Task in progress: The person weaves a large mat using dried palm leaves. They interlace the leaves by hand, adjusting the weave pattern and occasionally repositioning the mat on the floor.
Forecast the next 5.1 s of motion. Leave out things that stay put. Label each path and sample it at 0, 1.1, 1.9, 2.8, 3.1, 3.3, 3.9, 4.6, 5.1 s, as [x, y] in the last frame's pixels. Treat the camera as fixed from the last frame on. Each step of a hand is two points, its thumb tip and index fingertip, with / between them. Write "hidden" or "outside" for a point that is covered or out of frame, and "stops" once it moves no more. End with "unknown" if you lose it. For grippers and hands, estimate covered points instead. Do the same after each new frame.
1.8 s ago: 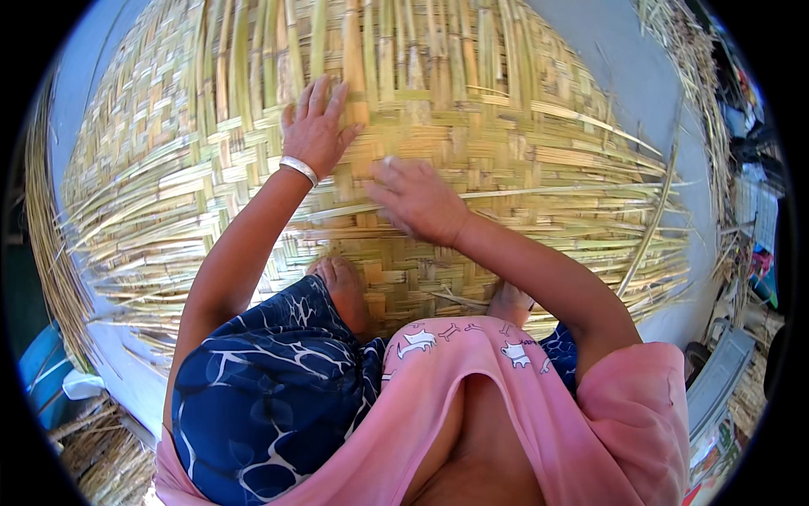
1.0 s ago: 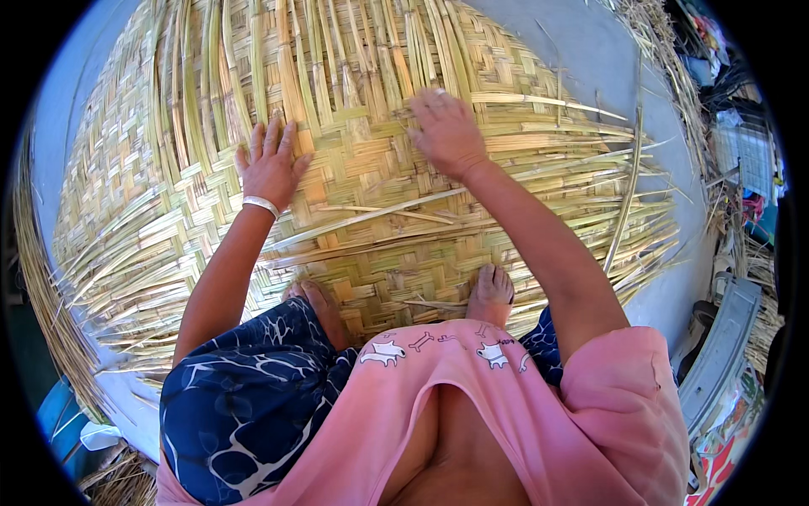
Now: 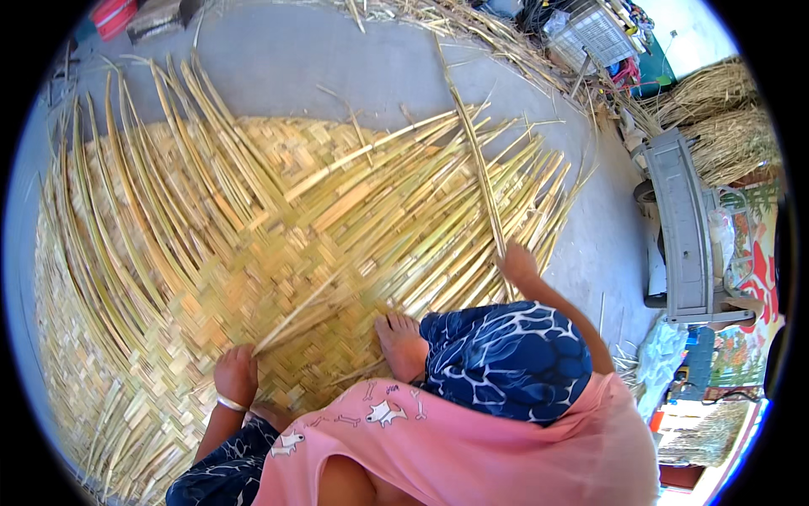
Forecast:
long flattened dried leaf strip: [474, 145] [462, 160] [456, 150] [604, 99] [492, 112] [316, 179] [163, 194] [177, 319] [187, 366]
left hand: [253, 361]/[251, 352] [274, 373]/[271, 354] [266, 372]/[263, 353] [382, 326]/[366, 263] [529, 162]/[487, 142] [299, 78]/[282, 102] [101, 303]/[94, 290] [175, 377]/[176, 370] [158, 397]/[159, 389]
right hand: [499, 258]/[509, 251] [502, 254]/[498, 258] [486, 257]/[485, 251] unknown

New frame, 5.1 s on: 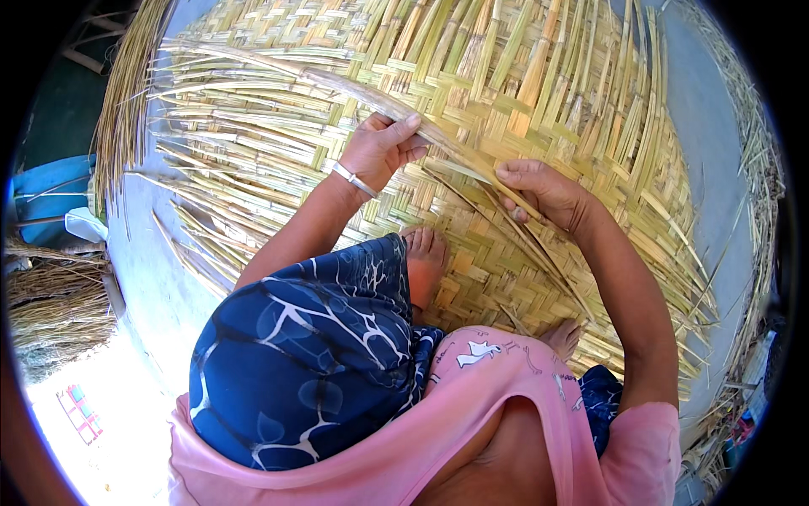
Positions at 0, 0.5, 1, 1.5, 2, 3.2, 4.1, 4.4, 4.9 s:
long flattened dried leaf strip: [436, 135] [450, 138] [436, 110] [402, 101] [333, 116] [502, 53] [504, 53] [509, 53] [510, 50]
left hand: [411, 118]/[418, 115] [401, 115]/[413, 119] [389, 80]/[394, 80] [323, 83]/[323, 80] [261, 61]/[263, 61] outside/[409, 3] outside [458, 5]/[458, 21] [483, 10]/[474, 15]
right hand: [498, 171]/[497, 185] [507, 158]/[513, 167] [512, 161]/[532, 155] [529, 152]/[543, 149] [478, 233]/[456, 202] [486, 24]/[495, 19] [485, 22]/[483, 26] [491, 19]/[488, 22] [492, 16]/[488, 17]

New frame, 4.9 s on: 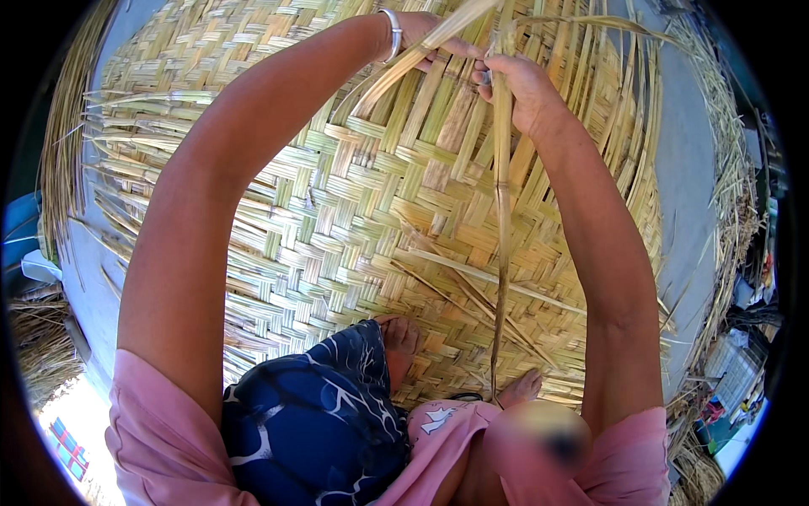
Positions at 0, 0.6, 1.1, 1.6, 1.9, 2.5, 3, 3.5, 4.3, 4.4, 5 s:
long flattened dried leaf strip: [502, 108] [491, 112] [468, 102] [460, 107] [436, 66] [355, 56] [367, 57] [350, 62] [398, 86] [400, 85] [404, 80]
left hand: [476, 54]/[459, 52] [463, 60]/[447, 46] [451, 4]/[452, 22] [462, 10]/[465, 18] outside [270, 15]/[272, 17] [290, 16]/[287, 17] [270, 48]/[269, 56] [273, 33]/[253, 25] [334, 45]/[330, 29] [352, 54]/[337, 60]
right hand: [486, 60]/[479, 59] [482, 72]/[498, 59] [461, 83]/[457, 63] [450, 90]/[438, 67] [452, 91]/[446, 84] [466, 113]/[469, 117] [476, 116]/[485, 125] [481, 117]/[495, 122] [483, 115]/[495, 113] [483, 114]/[492, 111] [470, 97]/[469, 86]

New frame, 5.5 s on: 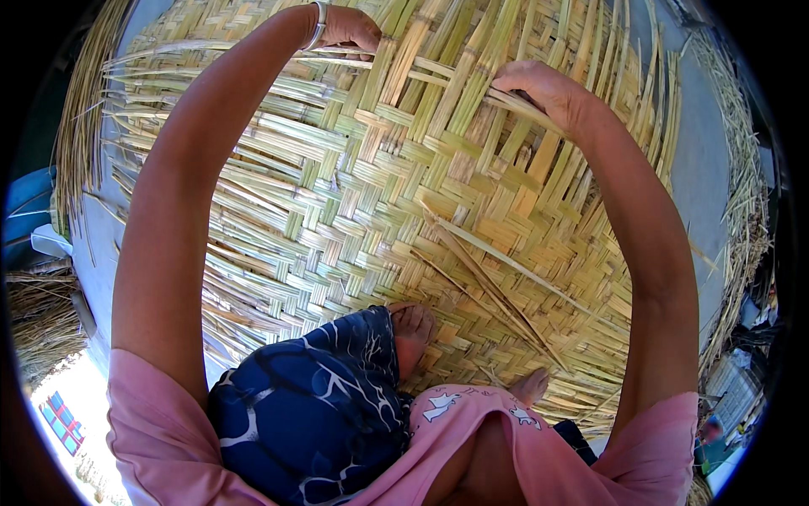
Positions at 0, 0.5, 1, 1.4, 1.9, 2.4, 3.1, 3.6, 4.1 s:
left hand: [380, 51]/[365, 56] [363, 69]/[361, 56] [358, 70]/[358, 59] [362, 67]/[358, 56] [354, 81]/[356, 63] [357, 75]/[355, 59] [363, 63]/[355, 53] stops
right hand: [493, 85]/[490, 88] [494, 109]/[497, 93] [496, 109]/[498, 95] [497, 107]/[495, 94] [496, 114]/[498, 98] [495, 112]/[499, 95] [489, 118]/[494, 100] [502, 102]/[503, 91] [486, 99]/[498, 106]

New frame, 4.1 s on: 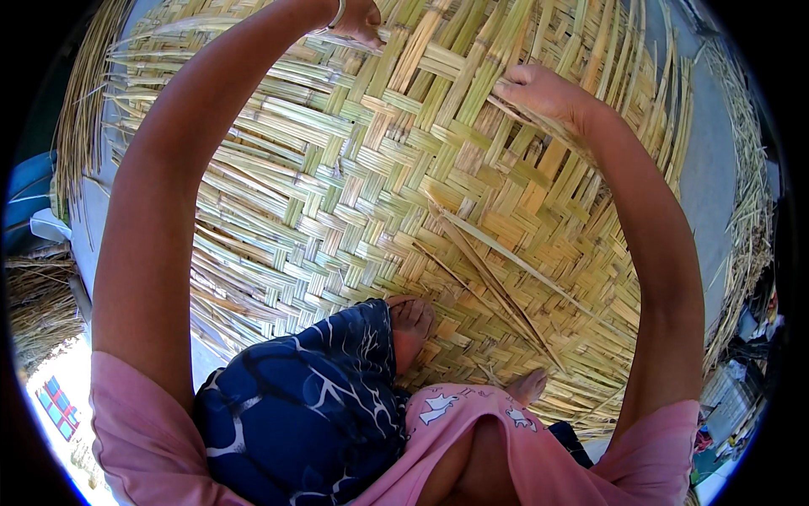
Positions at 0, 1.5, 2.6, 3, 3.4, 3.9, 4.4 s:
long flattened dried leaf strip: [441, 62] [461, 109] [521, 109] [508, 88] [548, 84] [582, 85] [580, 108]
left hand: [369, 44]/[359, 39] [409, 117]/[421, 79] [522, 101]/[508, 97] [516, 77]/[513, 80] [550, 112]/[536, 102] [558, 129]/[552, 125] [549, 142]/[541, 129]
right hand: [499, 90]/[511, 98] [506, 125]/[520, 125] [608, 144]/[609, 136] [598, 119]/[601, 122] [599, 104]/[605, 125] [647, 101]/[627, 92] [647, 105]/[634, 96]

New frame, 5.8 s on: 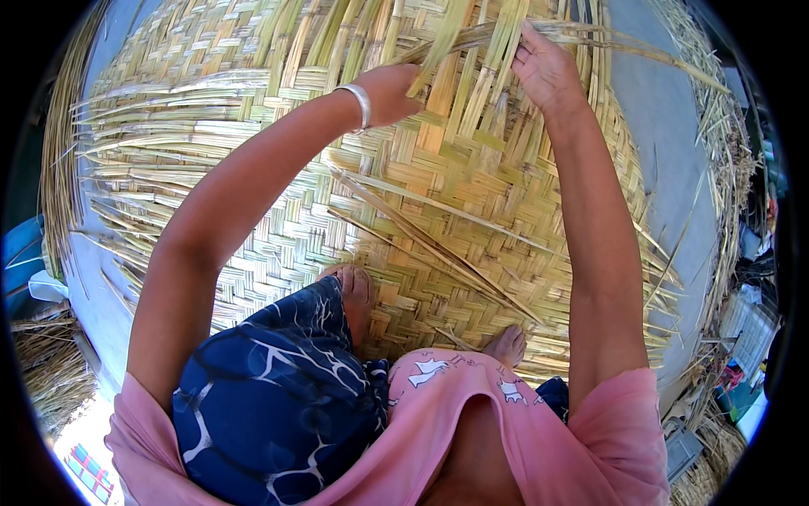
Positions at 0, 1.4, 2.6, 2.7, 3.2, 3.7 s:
long flattened dried leaf strip: [470, 38] [475, 62] [471, 59] [471, 59] [458, 67] [458, 78]
right hand: [525, 26]/[518, 22] [538, 60]/[528, 60] [539, 57]/[528, 59] [538, 57]/[528, 59] [536, 65]/[525, 65] [537, 85]/[526, 81]

